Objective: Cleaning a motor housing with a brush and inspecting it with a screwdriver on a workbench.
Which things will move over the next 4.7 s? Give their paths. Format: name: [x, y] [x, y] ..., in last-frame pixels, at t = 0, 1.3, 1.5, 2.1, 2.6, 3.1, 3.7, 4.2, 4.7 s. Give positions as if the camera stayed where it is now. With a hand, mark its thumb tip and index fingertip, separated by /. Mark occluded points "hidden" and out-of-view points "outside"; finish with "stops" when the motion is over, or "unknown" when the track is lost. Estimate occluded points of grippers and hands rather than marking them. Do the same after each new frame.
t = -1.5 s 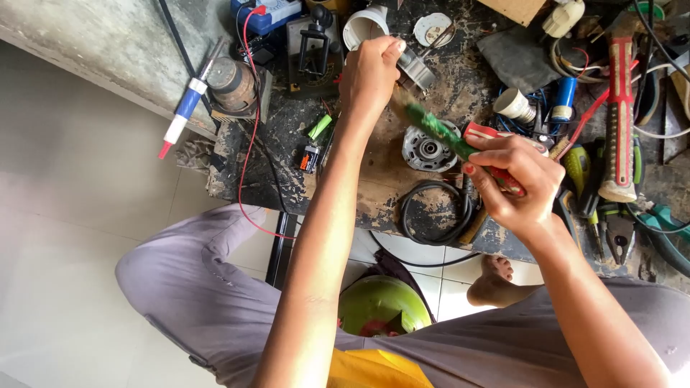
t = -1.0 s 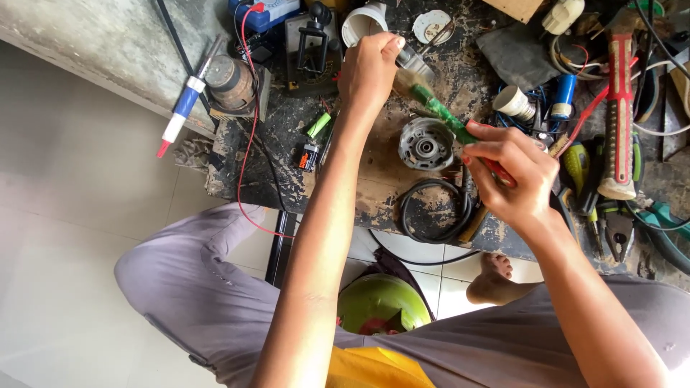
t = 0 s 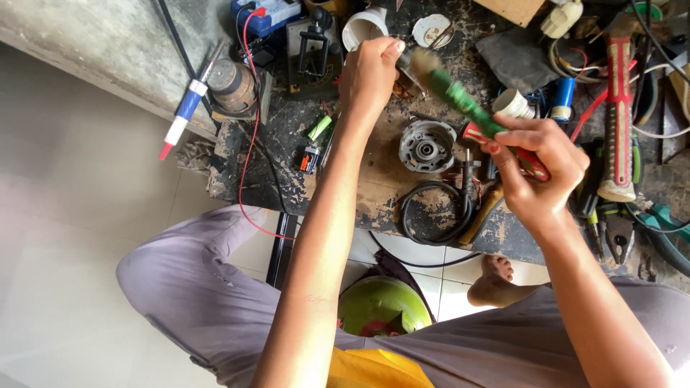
green and red paintbrush: [474, 112] [485, 91] [467, 108] [484, 99] [466, 110] [467, 109] [484, 105] [468, 115] [462, 118]
right hand: [490, 144]/[502, 137] [491, 133]/[500, 128] [472, 142]/[476, 135] [489, 139]/[495, 133] [473, 145]/[476, 137] [478, 143]/[479, 138] [493, 143]/[499, 139] [478, 145]/[481, 139] [474, 155]/[476, 146]

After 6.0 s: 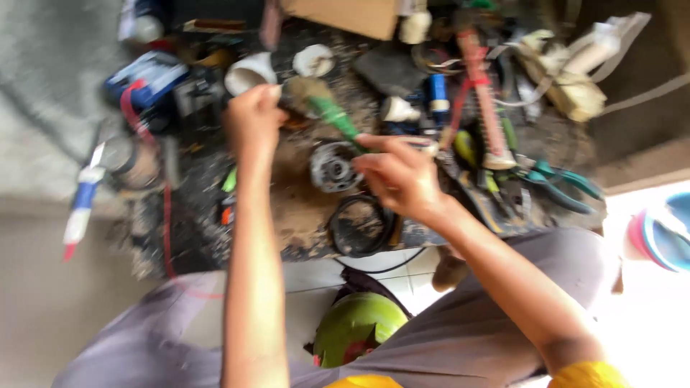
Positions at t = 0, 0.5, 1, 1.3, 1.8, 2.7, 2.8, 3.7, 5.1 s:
green and red paintbrush: [345, 126] [358, 130] [357, 130] [349, 130] [348, 134] [347, 137] [354, 124] [350, 142] [364, 129]
metal motor stator with copper coils: [287, 102] [295, 105] [289, 109] [288, 115] [295, 106] [295, 108] [300, 107] [298, 106] [293, 114]
right hand: [365, 164]/[359, 164] [366, 161]/[364, 160] [367, 167]/[363, 163] [364, 168]/[360, 166] [368, 166]/[362, 159] [373, 165]/[371, 162] [374, 160]/[371, 154] [374, 165]/[372, 162] [394, 140]/[399, 132]

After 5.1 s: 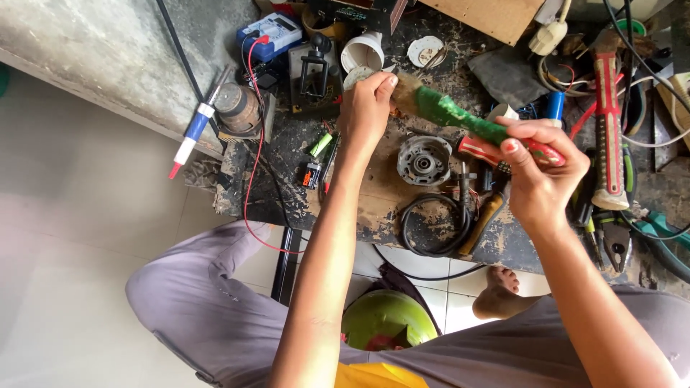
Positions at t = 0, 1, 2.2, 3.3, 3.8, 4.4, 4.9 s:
green and red paintbrush: [474, 125] [500, 110] [490, 118] [470, 127] [490, 120] [477, 129] [460, 140]
metal motor stator with copper coils: [399, 95] [413, 94] [406, 96] [406, 97] [409, 96] stops
left hand: [390, 80]/[395, 79] [403, 98]/[405, 91] [400, 82]/[400, 79] [395, 84]/[400, 84] [398, 85]/[402, 84] stops
right hand: [504, 143]/[513, 136] [514, 130]/[524, 119] [514, 133]/[520, 121] [481, 149]/[489, 134] [512, 137]/[525, 124] [505, 133]/[502, 125] [482, 160]/[479, 149]

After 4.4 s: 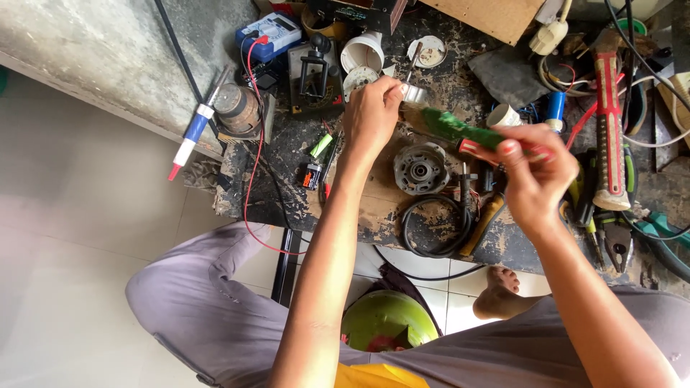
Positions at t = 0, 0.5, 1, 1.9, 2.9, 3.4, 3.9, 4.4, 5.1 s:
green and red paintbrush: [474, 134] [458, 145] [502, 115] [457, 150] [458, 158] [477, 131] [461, 153] [458, 147] [460, 145]
right hand: [502, 138]/[499, 130] [480, 164]/[477, 153] [524, 135]/[529, 124] [470, 167]/[470, 156] [480, 164]/[477, 155] [487, 159]/[501, 147] [479, 162]/[481, 152] [476, 170]/[477, 160] [468, 172]/[477, 162]

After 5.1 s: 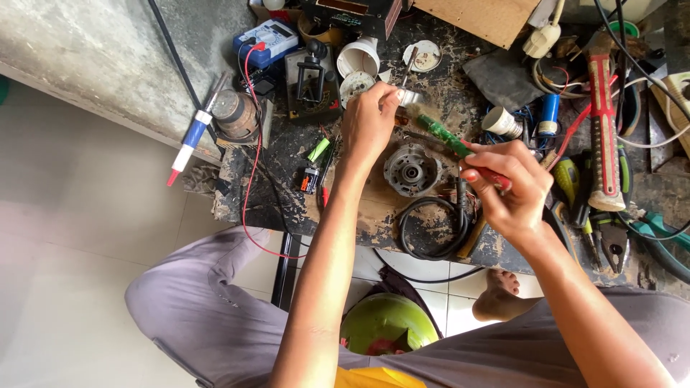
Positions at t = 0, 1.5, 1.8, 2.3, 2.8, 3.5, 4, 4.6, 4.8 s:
green and red paintbrush: [455, 143] [479, 137] [476, 136] [476, 139] [476, 140] [476, 141] [483, 133] [478, 138] [486, 129]
right hand: [463, 170]/[471, 160] [516, 143]/[523, 131] [501, 140]/[505, 131] [506, 146]/[513, 134] [506, 147]/[512, 136] [500, 148]/[504, 137] [497, 143]/[506, 134] [499, 151]/[507, 137] [500, 141]/[510, 133]

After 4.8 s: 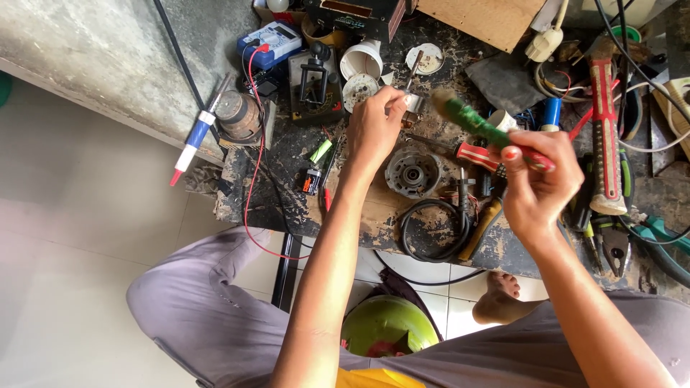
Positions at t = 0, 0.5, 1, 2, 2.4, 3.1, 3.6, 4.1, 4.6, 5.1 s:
green and red paintbrush: [489, 131] [487, 138] [467, 158] [509, 121] [474, 154] [467, 148] [525, 115] [475, 145] [469, 146] [505, 120]
right hand: [504, 144]/[513, 136] [513, 145]/[520, 137] [492, 166]/[491, 156] [526, 139]/[537, 131] [494, 165]/[500, 154] [485, 163]/[493, 155] [551, 132]/[561, 124] [502, 156]/[509, 144] [485, 161]/[493, 150] [515, 141]/[527, 133]

